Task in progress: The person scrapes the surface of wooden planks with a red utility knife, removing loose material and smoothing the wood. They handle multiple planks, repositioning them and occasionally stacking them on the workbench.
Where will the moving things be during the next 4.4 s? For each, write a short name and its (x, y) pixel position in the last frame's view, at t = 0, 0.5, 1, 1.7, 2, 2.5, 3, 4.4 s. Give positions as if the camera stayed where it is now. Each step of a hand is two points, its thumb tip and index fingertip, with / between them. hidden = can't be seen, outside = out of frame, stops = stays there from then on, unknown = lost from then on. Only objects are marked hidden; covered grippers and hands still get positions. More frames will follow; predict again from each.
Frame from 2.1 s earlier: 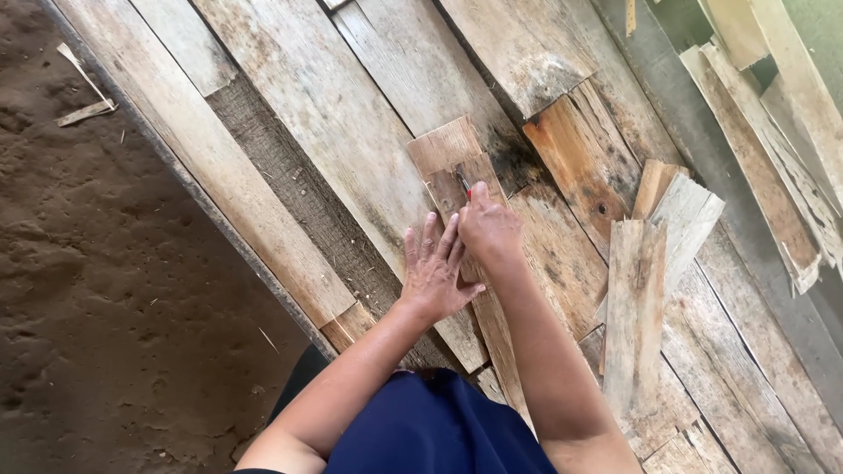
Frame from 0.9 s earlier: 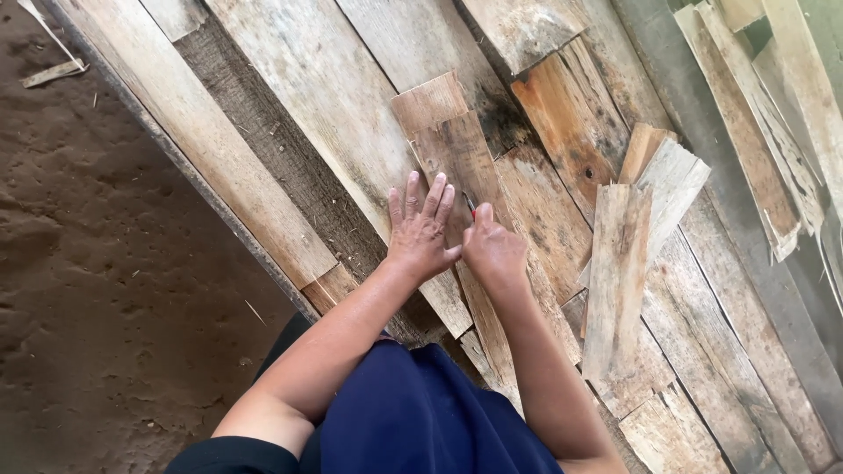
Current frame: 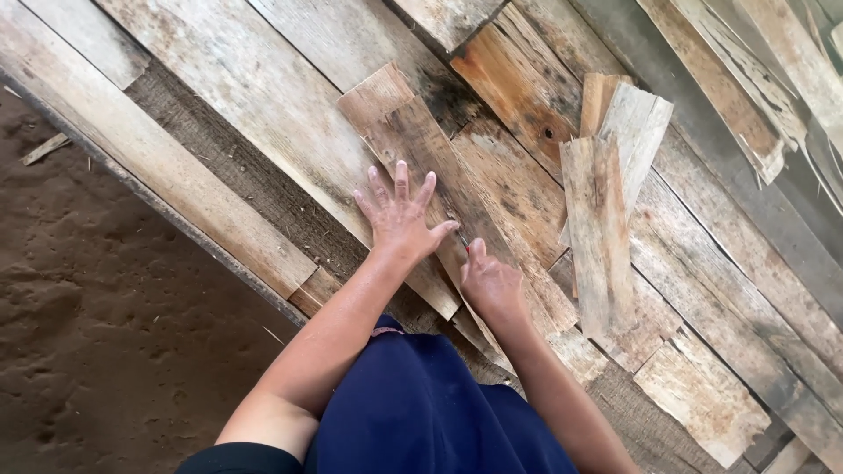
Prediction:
red utility knife: (468, 248) (481, 270) (496, 301) (514, 324) (523, 336) (533, 357) (541, 315) (355, 285)
brown veneer strip with dark knot: (481, 211) (481, 211) (481, 211) (481, 211) (481, 211) (481, 211) (481, 211) (264, 172)
left hand: (452, 231)/(431, 180) (464, 232)/(432, 176) (468, 235)/(433, 175) (466, 235)/(433, 175) (465, 234)/(433, 174) (468, 235)/(434, 174) (466, 236)/(433, 174) (140, 114)/(143, 115)
right hand: (469, 266)/(473, 262) (482, 289)/(488, 282) (497, 314)/(502, 308) (521, 339)/(521, 337) (531, 354)/(532, 352) (542, 372)/(541, 369) (527, 326)/(547, 316) (378, 254)/(364, 240)

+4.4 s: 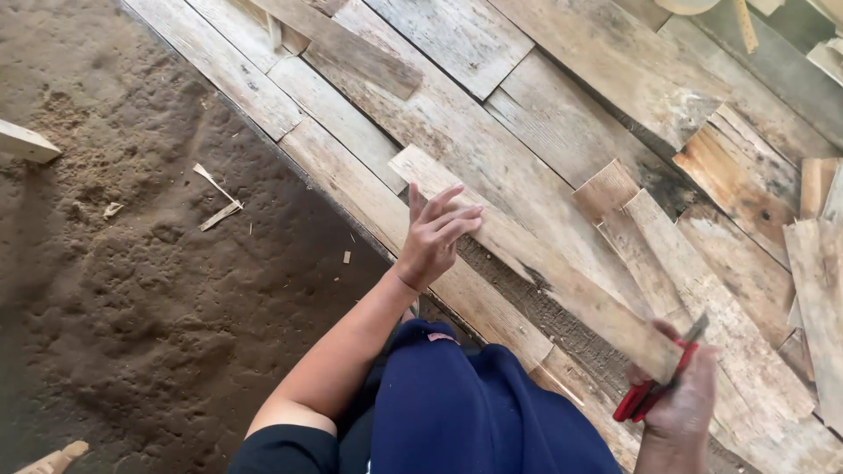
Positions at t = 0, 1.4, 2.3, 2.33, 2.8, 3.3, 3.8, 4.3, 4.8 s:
red utility knife: (663, 375) (619, 376) (605, 340) (605, 340) (628, 378) (616, 376) (607, 374) stops
brown veneer strip with dark knot: (533, 263) (504, 268) (502, 264) (503, 264) (511, 270) (504, 269) stops
left hand: (468, 225)/(481, 228) (416, 198)/(414, 181) (494, 223)/(505, 203) stops
right hand: (702, 350)/(654, 331) (593, 361)/(612, 363) (592, 330)/(600, 329) (591, 330)/(599, 329) (604, 364)/(625, 370) (589, 367)/(610, 367) (585, 366)/(605, 371) (589, 364)/(608, 365) (584, 365)/(609, 363)

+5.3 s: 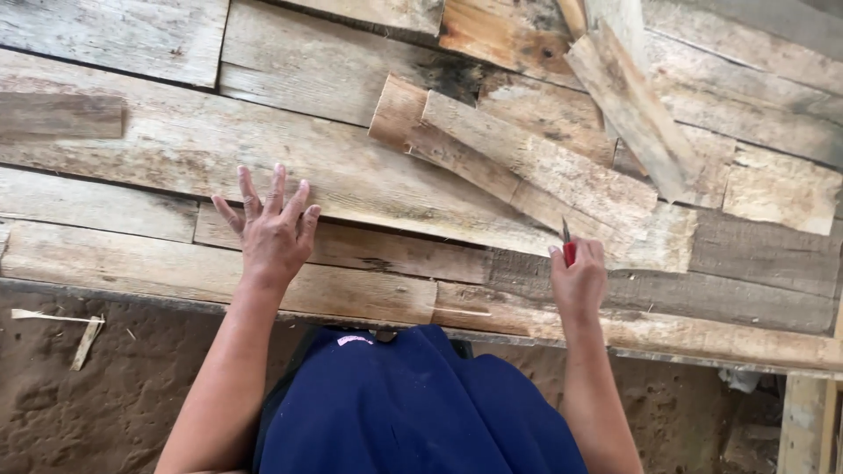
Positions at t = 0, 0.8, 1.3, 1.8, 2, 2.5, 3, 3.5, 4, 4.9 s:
red utility knife: (569, 250) (629, 171) (645, 154) (682, 131) (690, 125) (622, 167) (633, 179) (630, 217) (620, 315) (609, 185)
narrow tan veneer strip: (507, 187) (568, 136) (608, 98) (606, 115) stops
left hand: (318, 208)/(309, 185) (517, 220)/(518, 203) (527, 207)/(521, 185) (527, 199)/(517, 182) (531, 200)/(521, 180) (532, 199)/(514, 168) (517, 176)/(491, 152) (528, 181)/(493, 156) (533, 244)/(497, 213) (544, 201)/(511, 165)
right hand: (549, 254)/(565, 245) (619, 184)/(622, 179) (636, 169)/(635, 162) (664, 151)/(676, 131) (666, 153)/(681, 132) (608, 191)/(613, 179) (613, 203)/(620, 192) (617, 232)/(615, 225) (631, 321)/(618, 306) (597, 206)/(607, 179)

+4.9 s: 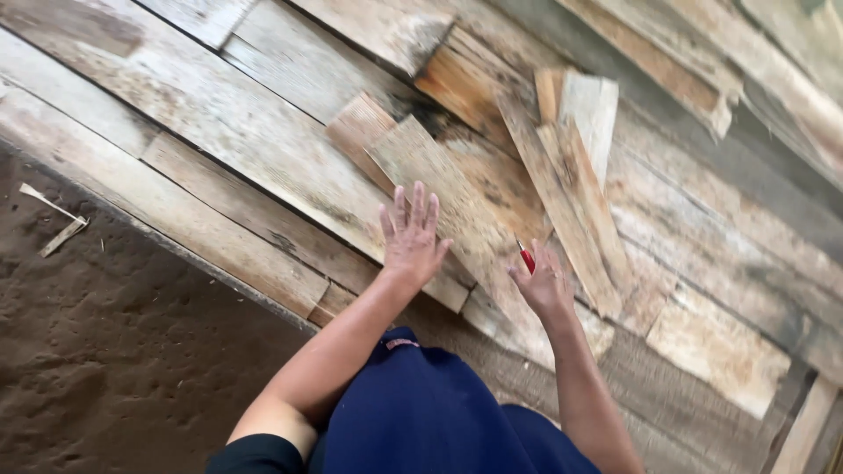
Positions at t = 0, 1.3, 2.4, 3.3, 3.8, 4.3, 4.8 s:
red utility knife: (527, 259) (399, 157) (435, 194) (477, 239) (489, 253) stops
left hand: (450, 244)/(432, 200) (449, 230)/(418, 188) (445, 234)/(412, 189) (448, 230)/(427, 186) (448, 232)/(427, 187) (464, 239)/(428, 181) (474, 236)/(448, 184)
right hand: (508, 273)/(529, 254) (396, 166)/(409, 166) (440, 205)/(446, 205) (477, 251)/(490, 251) (487, 267)/(500, 267) (496, 260)/(497, 263) (486, 266)/(495, 265)

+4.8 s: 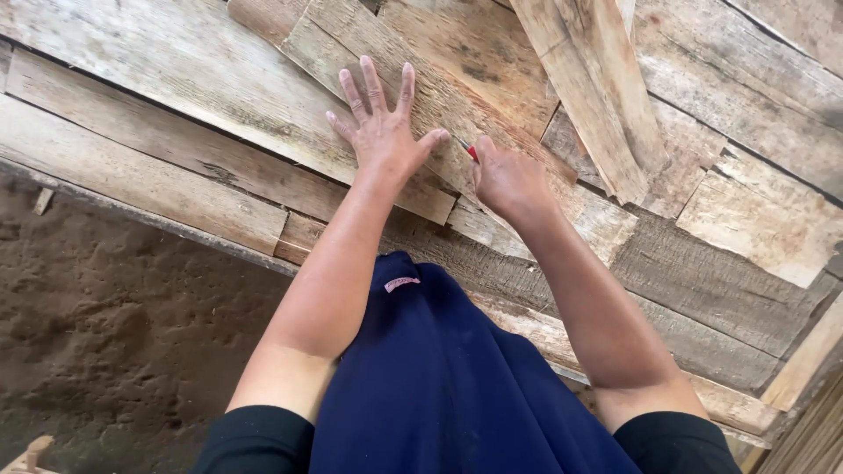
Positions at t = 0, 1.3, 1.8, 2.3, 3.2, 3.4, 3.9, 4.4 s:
red utility knife: (470, 153) (524, 201) (546, 220) (567, 237) (579, 212) (617, 218) (641, 329) (631, 330)
rough pale veneer strip: (454, 112) (454, 112) (454, 112) (454, 112) (453, 94) (492, 73) (483, 278) (493, 280)
left hand: (449, 134)/(406, 65) (486, 148)/(411, 77) (486, 148)/(415, 76) (486, 146)/(415, 75) (489, 147)/(407, 65) (422, 100)/(352, 62) (332, 228)/(327, 190) (378, 227)/(384, 190)
right hand: (469, 171)/(482, 167) (524, 212)/(533, 212) (550, 231)/(559, 227) (573, 245)/(578, 245) (562, 218)/(575, 216) (583, 226)/(590, 229) (610, 334)/(610, 331) (606, 329)/(604, 327)

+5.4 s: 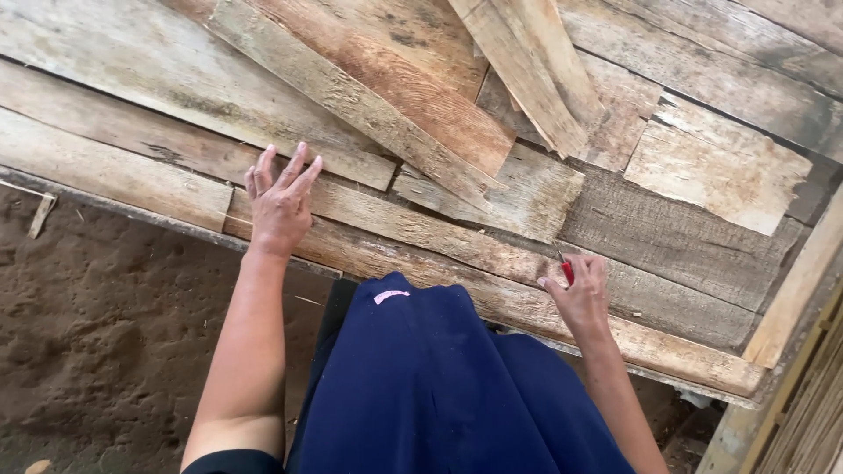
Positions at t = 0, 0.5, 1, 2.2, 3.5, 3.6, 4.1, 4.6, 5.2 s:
red utility knife: (566, 270) (553, 248) (462, 179) (563, 187) (521, 219) (521, 235) (520, 218) hidden hidden
tapered pale veneer strip: (356, 105) (356, 105) (356, 105) (431, 104) (514, 43) stops
left hand: (305, 189)/(322, 163) (308, 190)/(322, 160) (341, 169)/(343, 152) (418, 117)/(390, 104) (434, 220)/(439, 208) (433, 220)/(438, 209) (418, 215)/(423, 209) (259, 171)/(276, 164) (257, 146)/(268, 143)
right hand: (547, 283)/(564, 264) (533, 253)/(547, 237) (456, 192)/(470, 166) (535, 212)/(538, 197) (517, 226)/(521, 206) (518, 246)/(522, 215) (509, 219)/(517, 190) (410, 149)/(432, 82) (393, 135)/(427, 79)

